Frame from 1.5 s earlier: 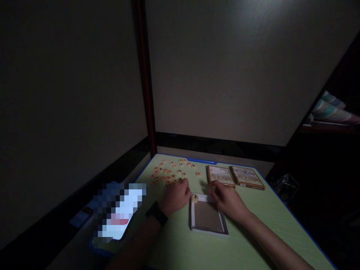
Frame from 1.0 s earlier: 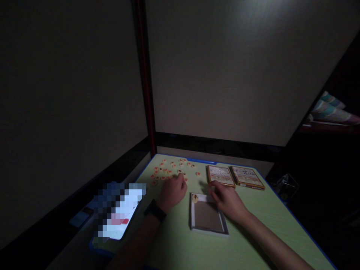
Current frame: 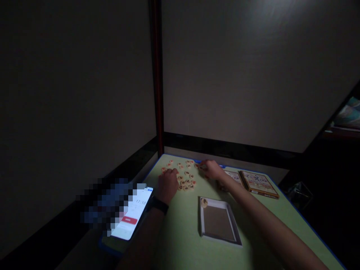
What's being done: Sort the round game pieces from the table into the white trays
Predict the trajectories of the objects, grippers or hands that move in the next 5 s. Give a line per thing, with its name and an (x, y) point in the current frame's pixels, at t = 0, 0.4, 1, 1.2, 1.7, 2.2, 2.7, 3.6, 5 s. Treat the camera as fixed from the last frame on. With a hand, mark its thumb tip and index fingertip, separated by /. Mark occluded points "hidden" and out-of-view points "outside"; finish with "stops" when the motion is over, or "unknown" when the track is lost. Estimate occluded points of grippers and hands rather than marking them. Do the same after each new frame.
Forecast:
round wooden game piece: (188, 165) (188, 165) (188, 165) (188, 165) (188, 165) (186, 157) (194, 166) (217, 195) (208, 199)
left hand: (173, 176)/(177, 175) (177, 176)/(178, 175) (184, 180)/(185, 179) (190, 184)/(189, 185) (190, 183)/(189, 186) (189, 185)/(190, 186) (189, 182)/(190, 184) (206, 183)/(207, 182) (206, 184)/(204, 185)
right hand: (206, 171)/(199, 168) (202, 170)/(197, 169) (196, 174)/(190, 175) (195, 176)/(190, 179) (193, 168)/(189, 169) (188, 162)/(185, 160) (185, 165)/(185, 163) (215, 198)/(217, 197) (206, 207)/(208, 204)

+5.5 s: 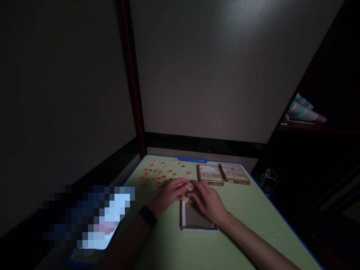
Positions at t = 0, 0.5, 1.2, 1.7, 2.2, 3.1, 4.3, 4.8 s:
round wooden game piece: (190, 187) (192, 195) stops
left hand: (191, 186)/(191, 187) (187, 198)/(190, 187) (185, 201)/(190, 195) (182, 203)/(190, 195) (183, 203)/(190, 196) (185, 204)/(190, 195) (150, 176)/(152, 174) (154, 179)/(156, 173)
right hand: (192, 193)/(189, 183) (194, 198)/(194, 197) (193, 201)/(190, 197) (193, 201)/(191, 198) (193, 200)/(191, 199) (194, 202)/(190, 196) (205, 189)/(208, 196) (205, 190)/(208, 197)

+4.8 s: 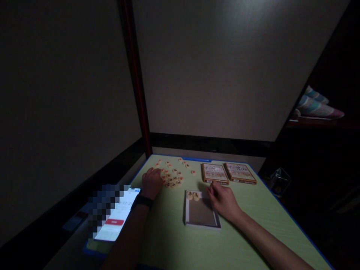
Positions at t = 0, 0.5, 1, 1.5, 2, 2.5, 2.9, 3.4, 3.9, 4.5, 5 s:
round wooden game piece: (179, 173) (179, 173) (179, 173) (179, 173) (179, 173) (178, 173) (185, 167) (191, 208) (190, 207) (189, 202) (190, 204)
left hand: (159, 178)/(161, 172) (158, 175)/(163, 171) (160, 172)/(163, 172) (167, 186)/(173, 181) (175, 181)/(178, 178) (175, 182)/(177, 181) (177, 187)/(179, 180) (176, 186)/(179, 181) (184, 196)/(192, 196) (184, 194)/(189, 197) (189, 198)/(189, 197)
right hand: (209, 189)/(212, 196) (208, 190)/(213, 196) (209, 190)/(213, 196) (208, 190)/(213, 196) (204, 182)/(203, 181) (183, 175)/(178, 177) (188, 171)/(185, 173) (196, 216)/(188, 209) (196, 213)/(188, 208) (193, 206)/(190, 203) (204, 202)/(201, 197)

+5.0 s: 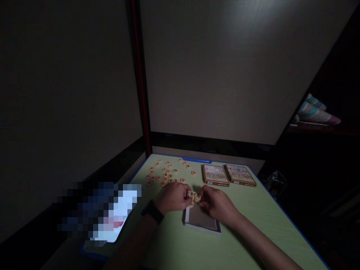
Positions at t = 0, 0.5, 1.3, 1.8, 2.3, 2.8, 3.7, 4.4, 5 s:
left hand: (190, 199)/(189, 198) (191, 199)/(191, 192) (188, 199)/(191, 196) (186, 198)/(189, 199) (192, 199)/(192, 194) (190, 198)/(191, 197) (169, 172)/(170, 170) (174, 178)/(178, 175) (177, 187)/(178, 183)
right hand: (204, 203)/(202, 198) (200, 200)/(198, 196) (201, 200)/(196, 196) (196, 200)/(194, 196) (199, 200)/(198, 195) (199, 200)/(197, 197) (197, 208)/(195, 203) (199, 196)/(200, 199) (202, 192)/(203, 196)

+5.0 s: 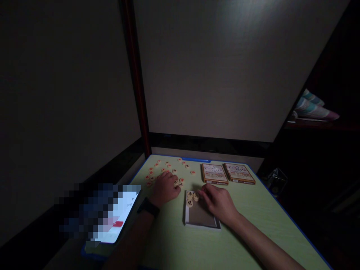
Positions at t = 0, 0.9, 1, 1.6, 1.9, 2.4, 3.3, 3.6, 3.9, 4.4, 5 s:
round wooden game piece: (176, 184) (191, 185) (192, 188) (191, 202) stops
left hand: (177, 187)/(178, 183) (191, 189)/(190, 181) (195, 194)/(193, 184) (182, 192)/(189, 187) (187, 195)/(189, 196) (185, 195)/(189, 196) (176, 183)/(180, 178) (162, 174)/(161, 174) (160, 174)/(159, 176) (162, 176)/(160, 177) (164, 177)/(161, 176)
right hand: (201, 191)/(202, 195) (199, 194)/(193, 186) (198, 196)/(192, 187) (195, 205)/(188, 203) (194, 206)/(188, 204) (193, 206)/(188, 203) (197, 196)/(193, 196) (206, 184)/(203, 187) (205, 186)/(201, 190) (201, 194)/(199, 192) (202, 207)/(201, 204)

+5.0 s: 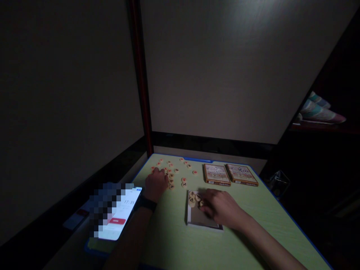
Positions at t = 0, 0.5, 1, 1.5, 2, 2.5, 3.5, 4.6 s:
round wooden game piece: (201, 203) (197, 197) stops
left hand: (166, 176)/(163, 175) (173, 174)/(174, 177) (190, 202)/(191, 196) (191, 208)/(191, 194) (191, 207)/(190, 197) (191, 207)/(191, 196) (156, 175)/(156, 177) (155, 176)/(158, 177)
right hand: (205, 207)/(203, 204) (202, 201)/(201, 197) (201, 199)/(198, 197) (200, 199)/(199, 198) (200, 199)/(198, 199) (200, 200)/(199, 199) (206, 192)/(202, 192) (187, 172)/(179, 172)

